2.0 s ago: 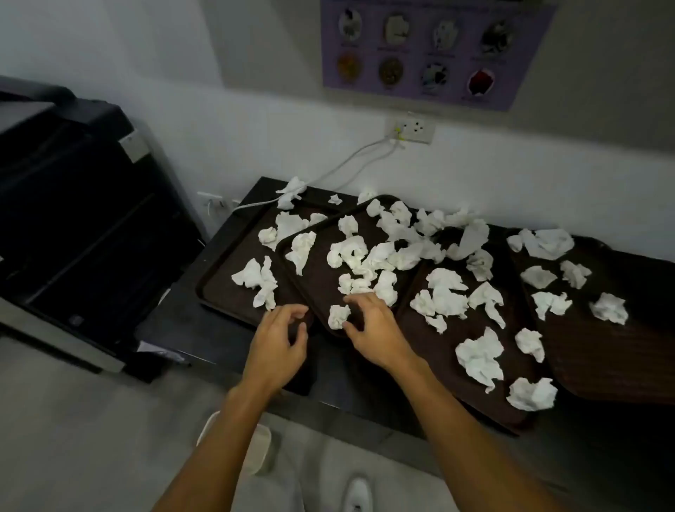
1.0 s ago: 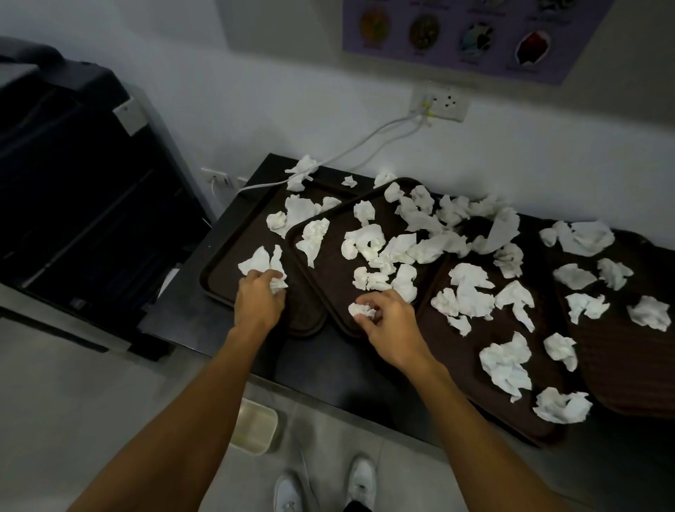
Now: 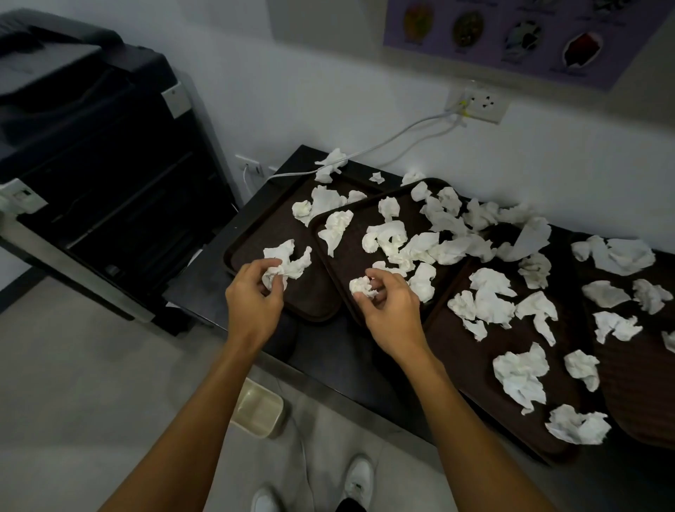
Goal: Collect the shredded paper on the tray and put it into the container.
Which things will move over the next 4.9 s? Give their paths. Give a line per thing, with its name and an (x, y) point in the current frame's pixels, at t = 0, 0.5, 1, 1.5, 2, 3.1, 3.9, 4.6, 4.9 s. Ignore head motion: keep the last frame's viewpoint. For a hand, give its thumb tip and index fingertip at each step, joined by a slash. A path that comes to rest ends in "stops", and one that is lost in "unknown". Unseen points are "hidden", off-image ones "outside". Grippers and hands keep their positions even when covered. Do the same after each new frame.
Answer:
twisted white paper scrap: (292, 269) (196, 327) (130, 398) (187, 404) (218, 411) hidden hidden hidden hidden
small white paper wad: (363, 286) (270, 330) (203, 387) (233, 391) (258, 408) hidden hidden hidden hidden
left hand: (278, 276)/(280, 263) (204, 331)/(201, 316) (151, 397)/(149, 388) (198, 400)/(198, 395) (224, 412)/(225, 411) (238, 419)/(240, 410) (171, 374)/(176, 357) (254, 272)/(259, 256) (274, 260)/(272, 244)
right hand: (358, 293)/(366, 271) (265, 338)/(274, 319) (199, 394)/(209, 377) (230, 396)/(233, 389) (254, 411)/(254, 407) (263, 414)/(263, 397) (199, 378)/(198, 349) (301, 287)/(311, 256) (323, 270)/(329, 243)

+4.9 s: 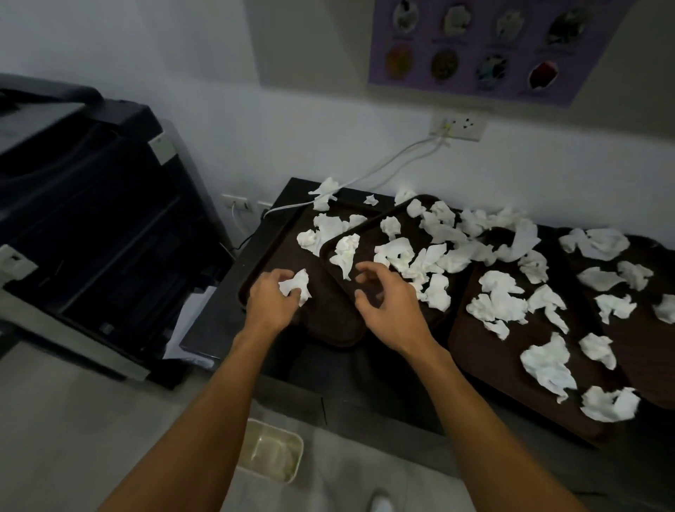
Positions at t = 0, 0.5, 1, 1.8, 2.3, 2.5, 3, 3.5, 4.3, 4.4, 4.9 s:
crumpled white paper scrap: (296, 285) (296, 286) (296, 276) (281, 295) (251, 330) (225, 364) (210, 442) (234, 469) (259, 459) (263, 455) hidden
long crumpled white paper scrap: (345, 253) (345, 253) (345, 253) (340, 266) (288, 326) (256, 368) (229, 444) (258, 442) hidden hidden hidden
left hand: (298, 292)/(292, 276) (307, 290)/(306, 275) (315, 267)/(308, 262) (294, 294)/(288, 284) (254, 334)/(250, 326) (223, 370)/(219, 362) (202, 444)/(206, 442) (226, 480)/(225, 464) (255, 460)/(249, 455) (258, 457)/(254, 453) (271, 466)/(268, 456)
right hand: (358, 294)/(359, 267) (366, 284)/(361, 263) (347, 264)/(345, 232) (338, 272)/(338, 257) (289, 331)/(291, 311) (255, 374)/(258, 351) (229, 450)/(232, 433) (259, 446)/(256, 435) (291, 453)/(290, 435) stops

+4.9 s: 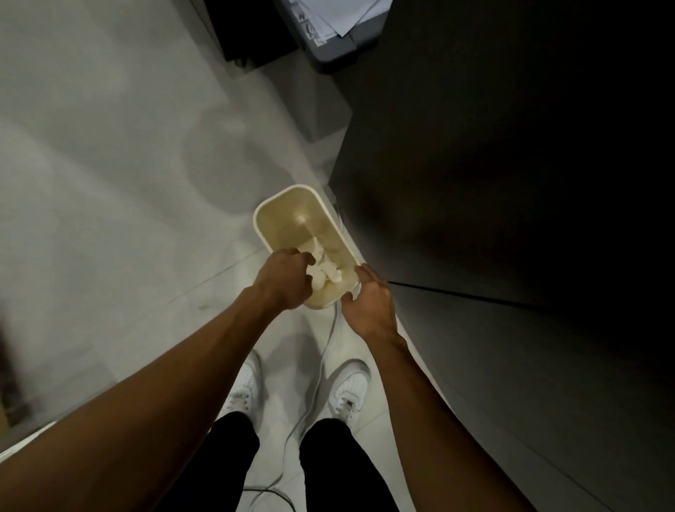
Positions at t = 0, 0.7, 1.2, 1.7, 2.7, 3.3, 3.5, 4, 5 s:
left hand: (309, 276)/(310, 259) (312, 271)/(335, 228) unknown
right hand: (344, 292)/(356, 267) (433, 352)/(464, 243) unknown

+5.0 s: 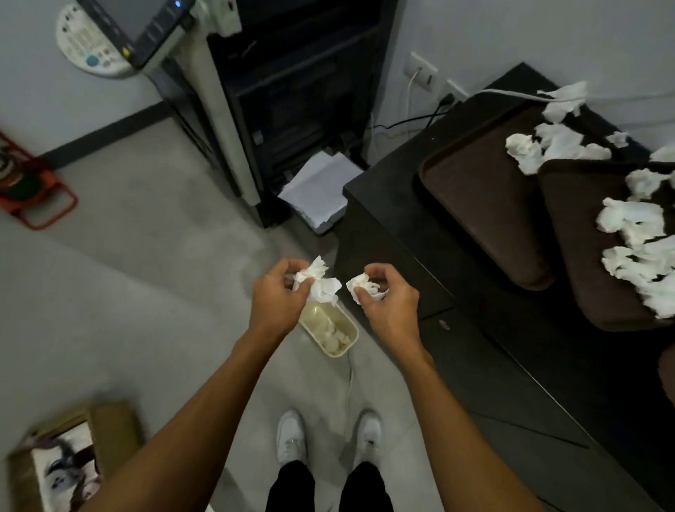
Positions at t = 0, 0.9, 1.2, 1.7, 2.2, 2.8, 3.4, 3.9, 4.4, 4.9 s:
large crumpled white paper scrap: (317, 281) (295, 308) (299, 309) (324, 309) hidden hidden hidden hidden hidden hidden
crumpled white paper scrap: (364, 287) (331, 312) hidden hidden hidden hidden hidden hidden hidden hidden
left hand: (310, 280)/(308, 268) (293, 309)/(291, 303) (298, 309)/(295, 303) (323, 317)/(323, 308) (317, 322)/(316, 315) (321, 292)/(322, 283) (509, 273)/(515, 256) outside outside outside
right hand: (358, 291)/(365, 273) (329, 316)/(330, 306) (331, 327)/(337, 311) (337, 333)/(343, 314) (338, 329)/(342, 318) (340, 303)/(350, 278) (554, 304)/(586, 265) outside outside outside

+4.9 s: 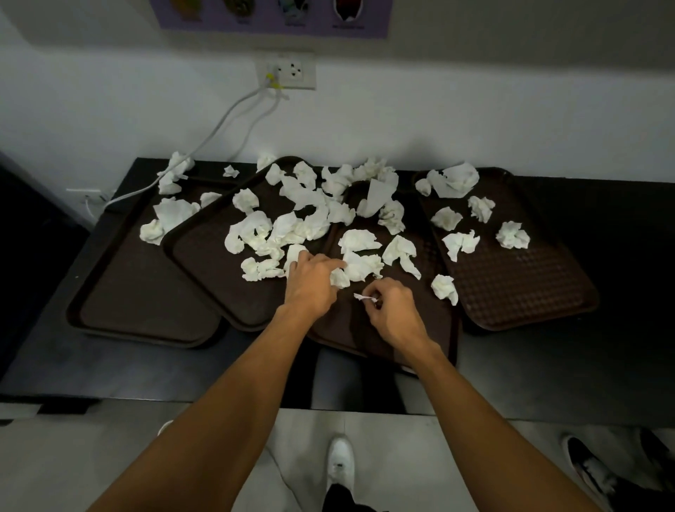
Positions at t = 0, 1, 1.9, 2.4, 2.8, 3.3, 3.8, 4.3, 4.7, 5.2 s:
small crumpled white paper scrap: (340, 278) (175, 352) (44, 492) (118, 467) (146, 469) (188, 447) hidden hidden hidden hidden
tiny flat white paper scrap: (365, 298) (206, 361) (87, 475) (154, 443) hidden hidden hidden hidden hidden hidden
left hand: (337, 286)/(344, 261) (172, 364)/(164, 348) (42, 500)/(33, 501) (119, 466)/(114, 468) (146, 468)/(141, 471) (188, 453)/(180, 445) (162, 473)/(161, 464) (88, 487)/(87, 471) (34, 453)/(35, 430) (167, 349)/(168, 324)
right hand: (368, 301)/(365, 299) (221, 351)/(217, 350) (109, 467)/(102, 466) (165, 441)/(161, 442) (197, 447)/(194, 432) (207, 442)/(204, 423) (194, 446)/(192, 429) (120, 470)/(118, 447) (65, 444)/(64, 415) (200, 345)/(207, 313)

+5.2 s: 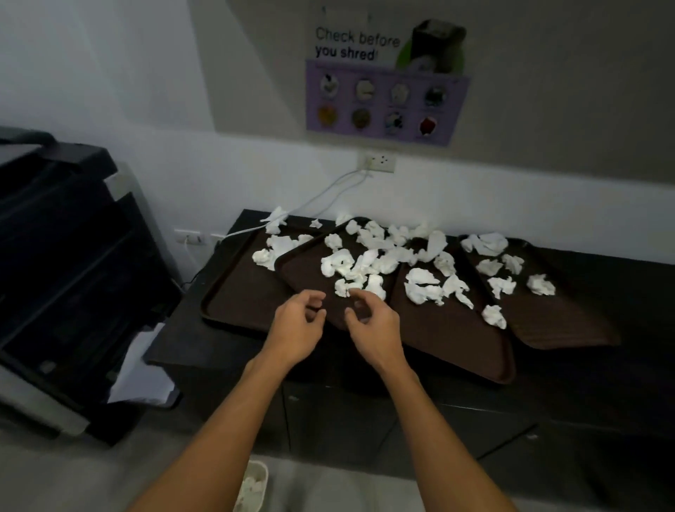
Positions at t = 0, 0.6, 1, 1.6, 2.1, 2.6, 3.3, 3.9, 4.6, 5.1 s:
small folded white paper scrap: (416, 293) (416, 293) (418, 295) (415, 302) (366, 303) (252, 348) (169, 453) (175, 488) (199, 488) hidden
small white paper wad: (433, 293) (433, 293) (435, 298) (447, 304) (389, 303) (283, 341) (201, 427) (208, 460) hidden hidden
left hand: (322, 312)/(323, 295) (415, 289)/(416, 278) (421, 292)/(419, 280) (426, 301)/(427, 293) (374, 298)/(370, 292) (256, 346)/(255, 340) (171, 445)/(165, 442) (176, 479)/(170, 480) (200, 479)/(193, 481) (208, 498)/(204, 494)
right hand: (348, 309)/(351, 290) (443, 294)/(444, 279) (441, 306)/(435, 289) (447, 310)/(447, 295) (391, 309)/(391, 293) (282, 350)/(282, 332) (206, 432)/(200, 418) (206, 464)/(206, 455) (248, 483)/(249, 457) (244, 475)/(245, 452)

